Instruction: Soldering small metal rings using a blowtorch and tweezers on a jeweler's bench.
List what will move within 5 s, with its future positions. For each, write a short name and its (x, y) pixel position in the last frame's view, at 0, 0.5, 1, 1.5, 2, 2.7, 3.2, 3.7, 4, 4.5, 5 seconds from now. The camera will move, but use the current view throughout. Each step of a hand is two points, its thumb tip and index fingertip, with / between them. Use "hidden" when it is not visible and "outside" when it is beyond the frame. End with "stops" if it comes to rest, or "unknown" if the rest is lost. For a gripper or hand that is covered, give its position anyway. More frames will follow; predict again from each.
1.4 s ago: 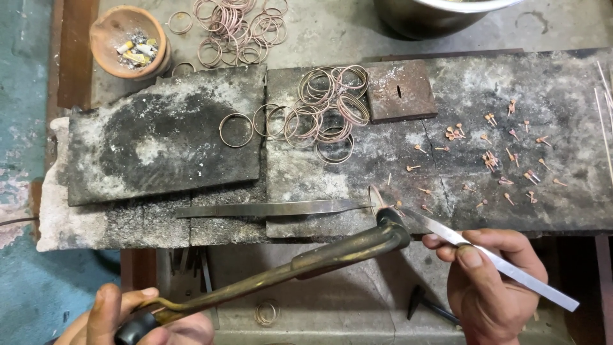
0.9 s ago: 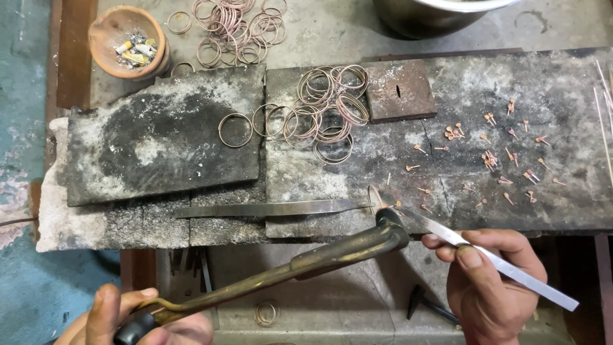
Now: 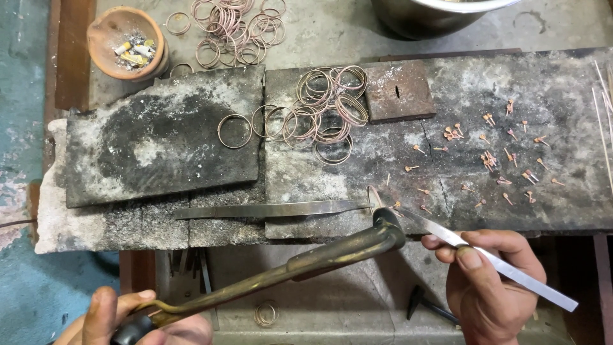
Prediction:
brass blowtorch: (276, 275) (243, 248) (208, 224) (196, 167) (354, 116) (361, 133) (357, 135) (356, 141) (357, 142) (360, 139) (363, 145)
straight silver tweezers: (491, 261) (494, 261) (465, 262) (459, 269) (463, 275) (438, 296) (420, 318) (423, 321) (483, 290) (471, 251) (482, 252)
small copper ring with pin: (375, 201) (375, 201) (375, 201) (375, 201) (375, 201) (369, 201) (362, 223) (361, 229) (357, 225) (367, 214) (371, 219)
left hand: (147, 338)/(95, 290) (118, 331)/(90, 278) (98, 279)/(86, 254) (143, 235)/(110, 220) (294, 227)/(280, 194) (282, 231)/(283, 202) (285, 231)/(283, 197) (288, 230)/(284, 203) (286, 230)/(283, 206) (286, 230)/(286, 201) (295, 228)/(286, 213)
right hand: (468, 255)/(474, 241) (477, 259)/(477, 240) (453, 263)/(454, 249) (443, 265)/(442, 251) (422, 252)/(438, 233) (417, 267)/(424, 253) (402, 283)/(408, 275) (418, 306)/(422, 297) (449, 264)/(441, 252) (442, 236)/(435, 227) (451, 235)/(441, 227)

